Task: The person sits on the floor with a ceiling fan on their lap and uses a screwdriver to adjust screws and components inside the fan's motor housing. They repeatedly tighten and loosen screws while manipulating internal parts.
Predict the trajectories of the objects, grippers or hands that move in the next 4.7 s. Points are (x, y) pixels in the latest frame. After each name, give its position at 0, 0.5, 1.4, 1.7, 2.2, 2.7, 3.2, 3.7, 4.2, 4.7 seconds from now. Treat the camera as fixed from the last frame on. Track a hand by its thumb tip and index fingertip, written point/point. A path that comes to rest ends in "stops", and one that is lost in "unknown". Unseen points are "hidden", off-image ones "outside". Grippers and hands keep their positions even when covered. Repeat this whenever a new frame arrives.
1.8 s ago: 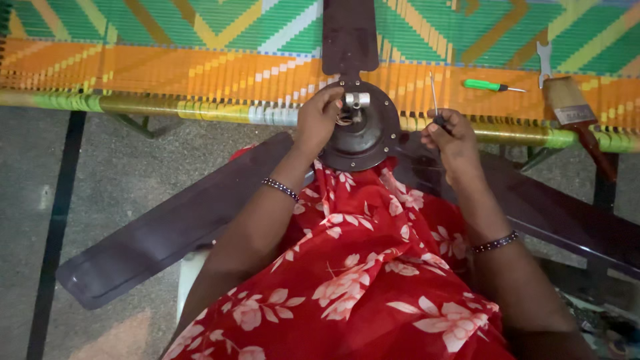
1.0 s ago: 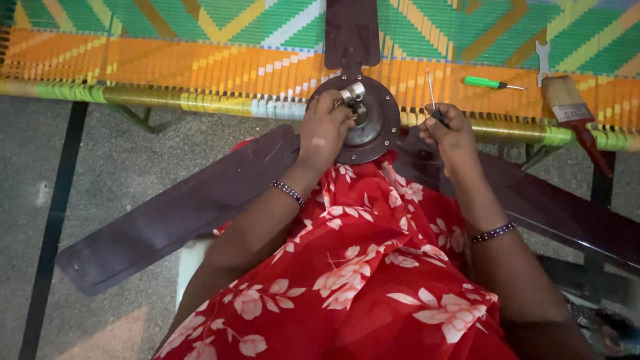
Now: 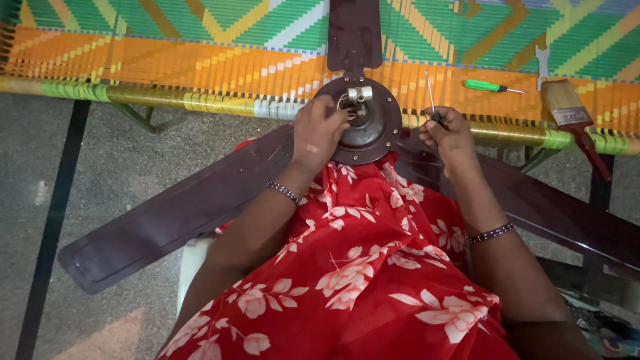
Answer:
silver cylindrical capacitor with wires: (360, 93) (361, 93) (354, 95) (353, 95) (352, 94) (366, 98) (370, 109) (369, 102) stops
left hand: (346, 128)/(343, 117) (346, 124)/(349, 112) (331, 108)/(333, 116) (353, 119)/(357, 122) (344, 118)/(348, 121) (339, 115)/(342, 107) (343, 115)/(345, 101) (345, 115)/(346, 103) (347, 118)/(348, 103) (351, 116)/(349, 109)

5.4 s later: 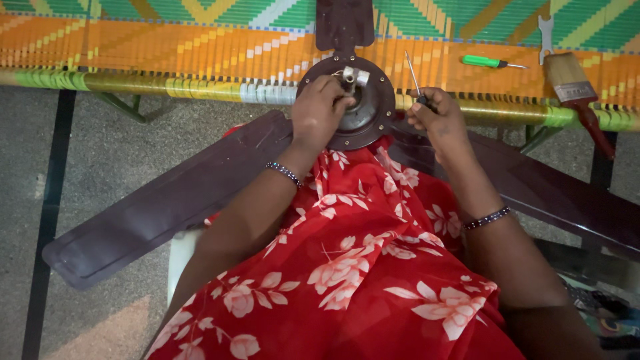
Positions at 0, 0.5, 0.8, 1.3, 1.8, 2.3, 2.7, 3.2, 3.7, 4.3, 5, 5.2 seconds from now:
black-handled screwdriver: (419, 94) (428, 94) (388, 99) (374, 91) (372, 85) (375, 89) (377, 89) (380, 88) (380, 88) (382, 88) (382, 86) (387, 82)
silver cylindrical capacitor with wires: (356, 76) (352, 71) (347, 69) (341, 65) (340, 64) (344, 64) (323, 74) (326, 85) (327, 84) (329, 88) stops
left hand: (352, 102)/(342, 96) (344, 95)/(342, 90) (344, 96)/(341, 91) (341, 96)/(339, 91) (338, 96)/(337, 91) (338, 100)/(338, 92) (343, 108)/(347, 88) (312, 89)/(321, 61) (314, 84)/(323, 62) (316, 89)/(324, 65) (317, 87)/(317, 70) (323, 94)/(316, 77)
right hand: (416, 105)/(415, 95) (413, 100)/(417, 93) (370, 104)/(371, 99) (356, 94)/(363, 96) (361, 90)/(364, 92) (362, 96)/(360, 91) (362, 93)/(359, 88) (364, 92)/(363, 92) (363, 92)/(362, 91) (364, 91)/(363, 89) (365, 89)/(363, 88) (370, 84)/(370, 83)

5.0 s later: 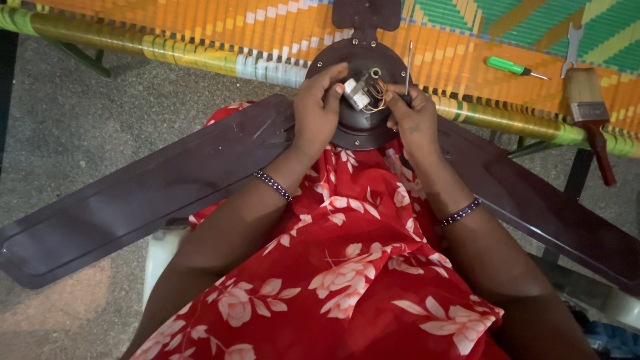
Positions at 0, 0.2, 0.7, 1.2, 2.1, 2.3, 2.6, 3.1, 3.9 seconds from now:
black-handled screwdriver: (407, 92) (414, 88) (385, 104) (392, 98) (390, 101) (389, 96) (389, 99) (389, 99) (412, 99)
silver cylindrical capacitor with wires: (356, 94) (353, 90) (357, 94) (362, 95) (372, 103) (372, 104) (373, 104) (374, 104) (385, 97)
left hand: (341, 85)/(344, 67) (347, 94)/(341, 75) (348, 92)/(347, 81) (350, 101)/(353, 77) (370, 122)/(374, 93) (372, 117)/(372, 93) (369, 117)/(370, 96) (368, 116)/(367, 94) (369, 115)/(382, 96)
right hand: (388, 93)/(385, 90) (396, 88)/(395, 87) (364, 117)/(378, 107) (380, 111)/(384, 100) (376, 112)/(379, 89) (379, 112)/(383, 89) (381, 113)/(385, 91) (383, 111)/(384, 90) (387, 111)/(395, 87)

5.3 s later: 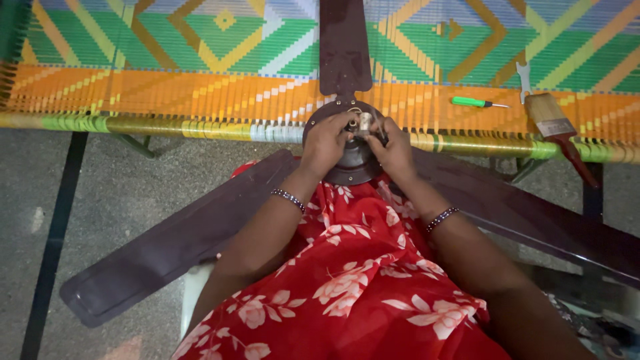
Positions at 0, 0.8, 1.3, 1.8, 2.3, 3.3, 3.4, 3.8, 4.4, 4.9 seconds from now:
black-handled screwdriver: (380, 132) (362, 133) (367, 135) (370, 139) (411, 117) (411, 122) (411, 121) (408, 120) (403, 125) (390, 134)
silver cylindrical capacitor with wires: (365, 124) (357, 139) (357, 140) (363, 141) (390, 112) (393, 125) (393, 125) (392, 125) (390, 133) (374, 148)
left hand: (350, 136)/(355, 118) (348, 131)/(352, 111) (358, 138)/(349, 115) (352, 140)/(348, 117) (338, 136)/(349, 111) (331, 126)/(338, 115) stops
right hand: (368, 138)/(375, 130) (360, 151)/(358, 127) (363, 147)/(361, 127) (376, 140)/(361, 128) (393, 119)/(396, 96) (404, 115)/(401, 118) (404, 116)/(401, 118) (405, 117)/(394, 114) (398, 120)/(392, 126) (385, 134)/(379, 144)

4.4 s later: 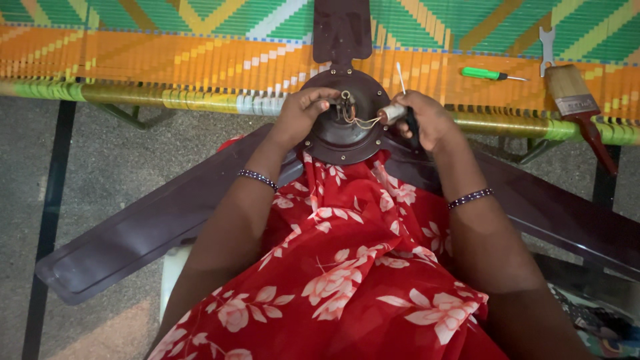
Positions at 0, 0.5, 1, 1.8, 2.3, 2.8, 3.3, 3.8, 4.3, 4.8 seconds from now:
black-handled screwdriver: (408, 104) (393, 114) (376, 132) (382, 110) (382, 111) (375, 108) (369, 119) (400, 100) (391, 106) (380, 113)
silver cylindrical capacitor with wires: (393, 112) (375, 130) (336, 140) (341, 134) (340, 130) (323, 126) (322, 115) (322, 103) (321, 89) (370, 77)
left hand: (328, 105)/(336, 94) (328, 105)/(336, 95) (330, 105)/(338, 95) (333, 120)/(326, 105) (348, 113)/(344, 89) (337, 101)/(344, 88) (334, 97)/(345, 91) (337, 110)/(333, 101) (335, 122)/(337, 119) (331, 119)/(335, 109)
right hand: (402, 98)/(395, 104) (387, 114)/(380, 126) (367, 137)/(352, 136) (365, 109)/(364, 113) (364, 110)/(362, 112) (362, 110)/(364, 119) (351, 121)/(350, 117) (385, 101)/(377, 98) (377, 109)/(370, 105) (366, 116)/(358, 112)

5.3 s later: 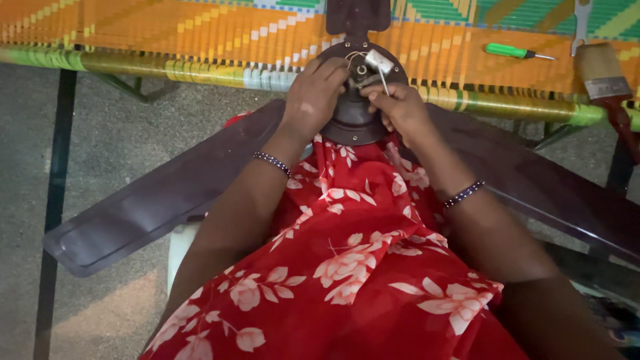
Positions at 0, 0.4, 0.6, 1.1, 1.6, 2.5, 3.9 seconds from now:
silver cylindrical capacitor with wires: (379, 62) (339, 56) (335, 57) (331, 64) (328, 71) (325, 74) (331, 63)
left hand: (341, 89)/(348, 73) (347, 95)/(347, 86) (347, 94)/(349, 84) (345, 105)/(345, 92) (353, 103)/(351, 87) (336, 100)/(339, 99) (354, 94)/(349, 88)
right hand: (373, 97)/(365, 93) (373, 92)/(367, 79) stops

